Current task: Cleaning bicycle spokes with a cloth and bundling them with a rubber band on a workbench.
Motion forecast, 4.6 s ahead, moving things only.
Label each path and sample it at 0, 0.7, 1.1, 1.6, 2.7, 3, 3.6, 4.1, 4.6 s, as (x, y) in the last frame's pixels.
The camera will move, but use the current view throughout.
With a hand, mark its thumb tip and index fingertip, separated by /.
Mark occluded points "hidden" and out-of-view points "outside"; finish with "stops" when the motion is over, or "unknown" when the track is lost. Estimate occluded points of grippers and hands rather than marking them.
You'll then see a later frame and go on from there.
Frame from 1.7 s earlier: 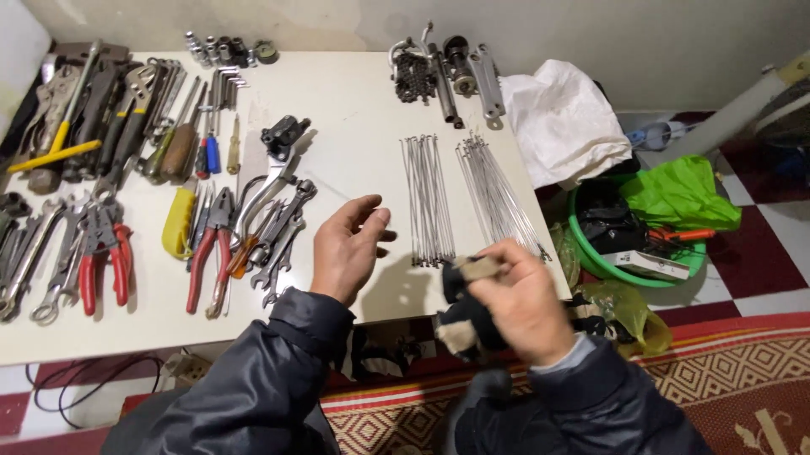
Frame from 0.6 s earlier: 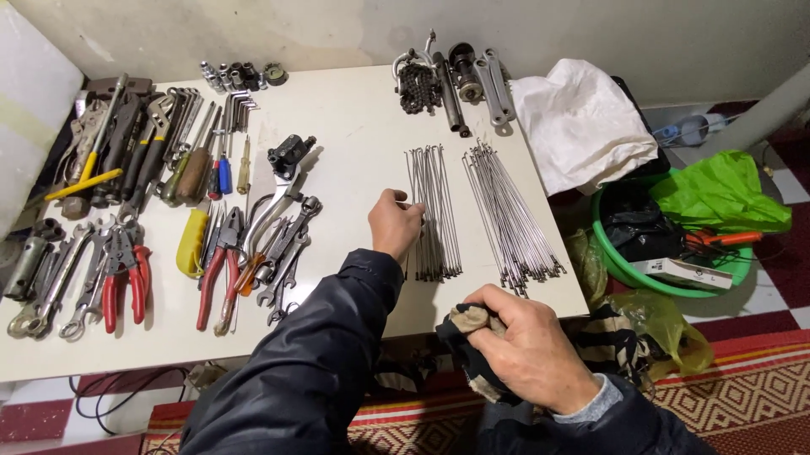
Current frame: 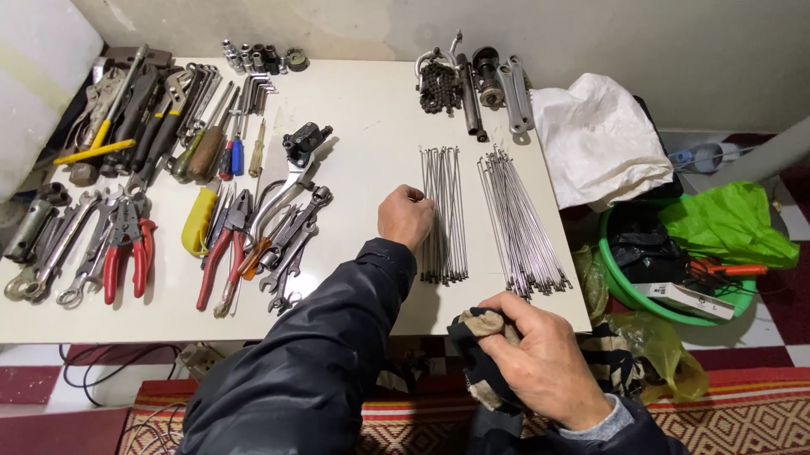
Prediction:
black and beige cloth: (481, 354) (445, 321) (336, 296) (292, 282) stops
black rubber band: hidden hidden hidden hidden (324, 303) (358, 293) (438, 266) (423, 272) (419, 268)
left hand: (427, 202)/(423, 201) (412, 192)/(410, 194) (376, 269)/(385, 232) (312, 273)/(312, 238) (320, 318)/(322, 310) (353, 300)/(353, 286) (420, 274)/(418, 274) (418, 263)/(416, 253) (414, 262)/(423, 243)
right hand: (484, 333)/(471, 325) (494, 251)/(495, 244) (420, 228)/(423, 211) (386, 276)/(396, 247) (327, 306)/(320, 302) (362, 287)/(359, 297) (461, 256)/(453, 266) (423, 281)/(427, 287) (418, 273)/(417, 281)

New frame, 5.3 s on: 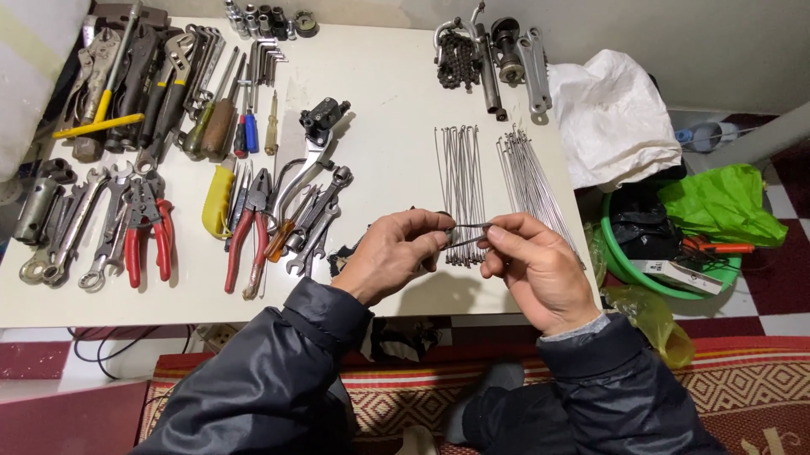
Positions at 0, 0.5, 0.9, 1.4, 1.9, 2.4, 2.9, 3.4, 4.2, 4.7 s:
black rubber band: (468, 233) (461, 239) (452, 249) (464, 253) (464, 261) (467, 264) (468, 254) (476, 254) (478, 251) (484, 266)
left hand: (442, 237)/(452, 228) (439, 235)/(450, 225) (444, 242)/(457, 229) (446, 243)/(453, 243) (463, 247)/(463, 240) (468, 251)/(462, 235) (464, 250)/(456, 240) (467, 266)/(457, 247) (465, 270)/(456, 252) (470, 266)/(462, 256)
right hand: (496, 230)/(489, 224) (466, 255)/(471, 241) (454, 258)/(458, 244) (468, 247)/(464, 246) (469, 250)/(466, 242) (483, 248)/(479, 245) (473, 257)/(481, 244) (486, 252)/(494, 240) (490, 266)/(486, 244) (463, 283)/(469, 261)

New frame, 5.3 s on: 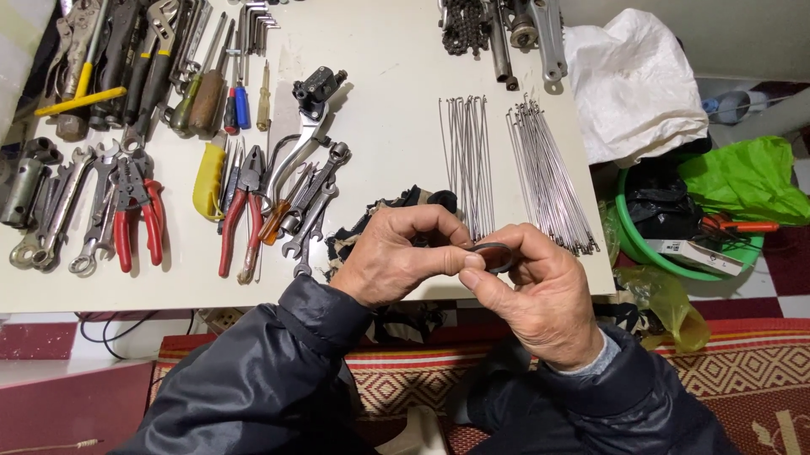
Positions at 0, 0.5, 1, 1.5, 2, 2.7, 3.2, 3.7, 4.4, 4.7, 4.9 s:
black rubber band: (492, 257) (492, 255) (494, 245) (629, 173) hidden hidden hidden hidden hidden hidden hidden
thick bunch of steel spokes: (545, 177) (545, 177) (545, 177) (545, 177) (555, 177) (548, 175) (549, 183) (557, 191) (562, 187) (585, 144) (620, 143)
left hand: (481, 258)/(470, 245) (481, 259)/(469, 244) (483, 262)/(471, 245) (463, 210)/(459, 235) (486, 246)/(479, 259) (497, 262)/(483, 270) (533, 231)/(519, 244) (564, 210)/(545, 219) (569, 174)/(541, 188) (595, 130)/(584, 164) (623, 136)/(607, 166)
right hand: (467, 273)/(478, 252) (468, 275)/(478, 250) (496, 248)/(486, 243) (645, 157)/(651, 166) (593, 186)/(588, 181) (525, 209)/(571, 201) (537, 232)/(562, 208) (555, 223)/(568, 213) (564, 242)/(569, 226) (547, 230)/(556, 206) (546, 239)/(567, 207)

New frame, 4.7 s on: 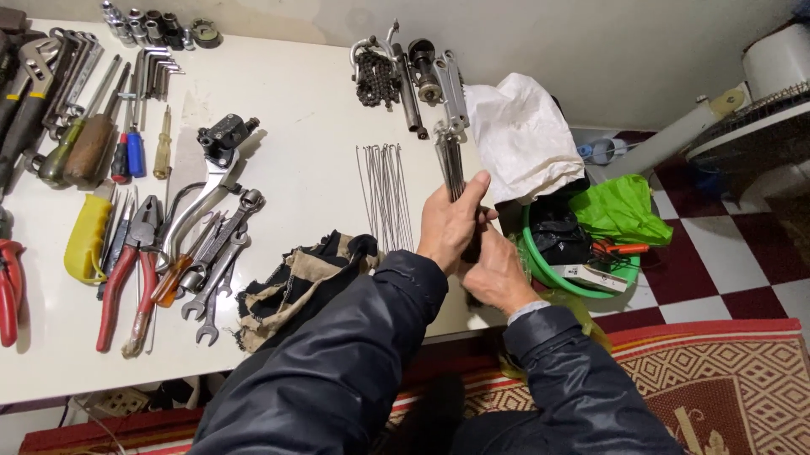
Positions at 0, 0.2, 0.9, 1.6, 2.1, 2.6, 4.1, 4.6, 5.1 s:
thick bunch of steel spokes: (458, 190) (477, 187) (486, 231) (519, 254) (514, 263) (507, 248) (443, 283) (456, 301) (454, 310)
left hand: (487, 173)/(483, 202) (508, 179)/(500, 204) (506, 233)/(496, 238) (498, 286)/(494, 268) (485, 298)/(478, 261) (485, 294)/(472, 294) (464, 301)/(457, 315) (481, 323)/(464, 332) (480, 333)/(458, 350)
right hand: (458, 264)/(465, 242) (459, 273)/(474, 242) (494, 257)/(487, 246) (490, 242)/(483, 230) (490, 226)/(486, 251) (486, 211)/(481, 237) (458, 237)/(443, 242) (443, 246)/(452, 234) (465, 243)/(451, 223)

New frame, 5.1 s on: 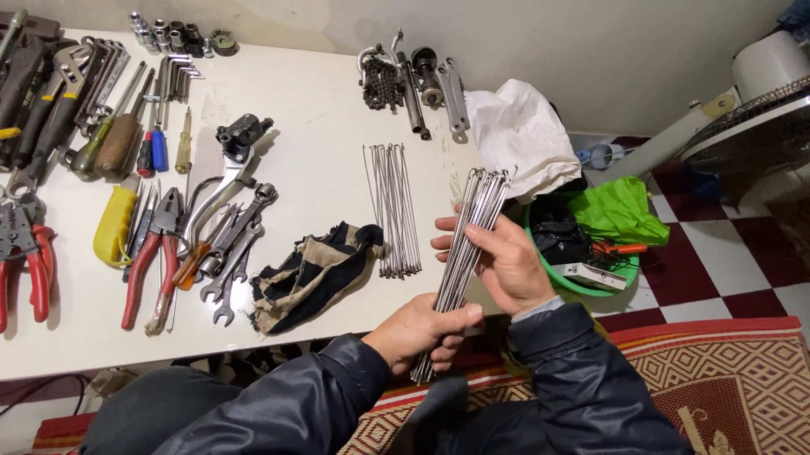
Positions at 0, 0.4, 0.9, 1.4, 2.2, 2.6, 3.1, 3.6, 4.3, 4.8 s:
thick bunch of steel spokes: (458, 268) (462, 265) (481, 245) (489, 257) (492, 253) (489, 265) (493, 267) (489, 266) (486, 261) (485, 253)
left hand: (482, 310)/(462, 326) (461, 282)/(485, 309) (488, 303)/(465, 317) (482, 292)/(471, 294) (463, 300)/(464, 288) (484, 310)/(483, 298) (484, 307)/(482, 301) (482, 310)/(483, 297) (478, 312)/(483, 290) (478, 303)/(482, 290)
right hand: (468, 227)/(454, 211) (477, 228)/(454, 212) (479, 213)/(463, 226) (460, 247)/(464, 248) (464, 226)/(467, 270) (493, 247)/(476, 229) (553, 213)/(494, 237) (560, 216)/(494, 223) (533, 217)/(508, 207) (532, 204)/(522, 217)

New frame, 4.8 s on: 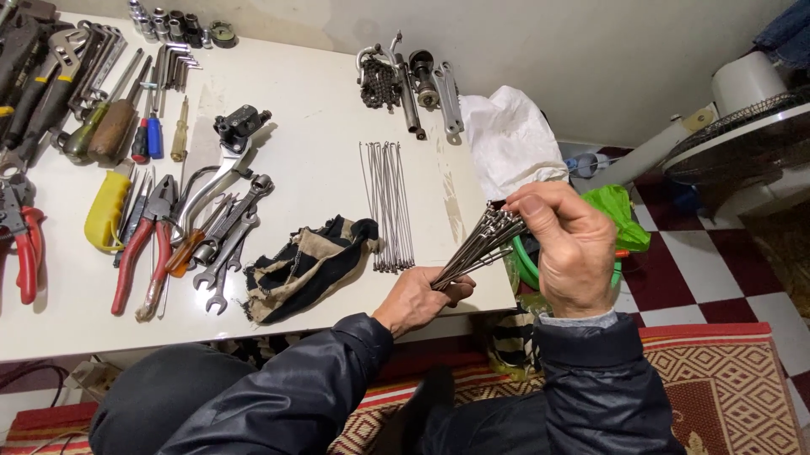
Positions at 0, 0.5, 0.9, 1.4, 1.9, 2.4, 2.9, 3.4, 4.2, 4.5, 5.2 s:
thick bunch of steel spokes: (476, 248) (473, 244) (473, 250) (475, 250) (460, 248) (430, 235) (450, 206) (512, 188) (466, 223) (456, 227) (471, 242)
single steel spoke: (478, 240) (504, 235) (515, 238) (533, 232) (554, 223) (547, 230) (588, 243) (609, 193) (516, 234) (508, 240) hidden
left hand: (468, 296)/(472, 283) (462, 295)/(469, 281) (472, 283)/(461, 292) (480, 287)/(464, 299) (462, 282)/(457, 286) (452, 259)/(466, 276) (462, 231)/(472, 250) (539, 199)/(545, 183) (478, 246)/(457, 268) (471, 258)/(456, 267) (474, 267)/(466, 273)
right hand: (524, 194)/(514, 206) (564, 179)/(549, 196) (592, 178)/(576, 194) (621, 174)/(605, 183) (631, 179)/(633, 183) (643, 189)/(639, 192) (618, 200)/(626, 196) (608, 196)/(602, 187) (530, 222)/(535, 217) (520, 222)/(528, 216) (562, 248)/(504, 212)

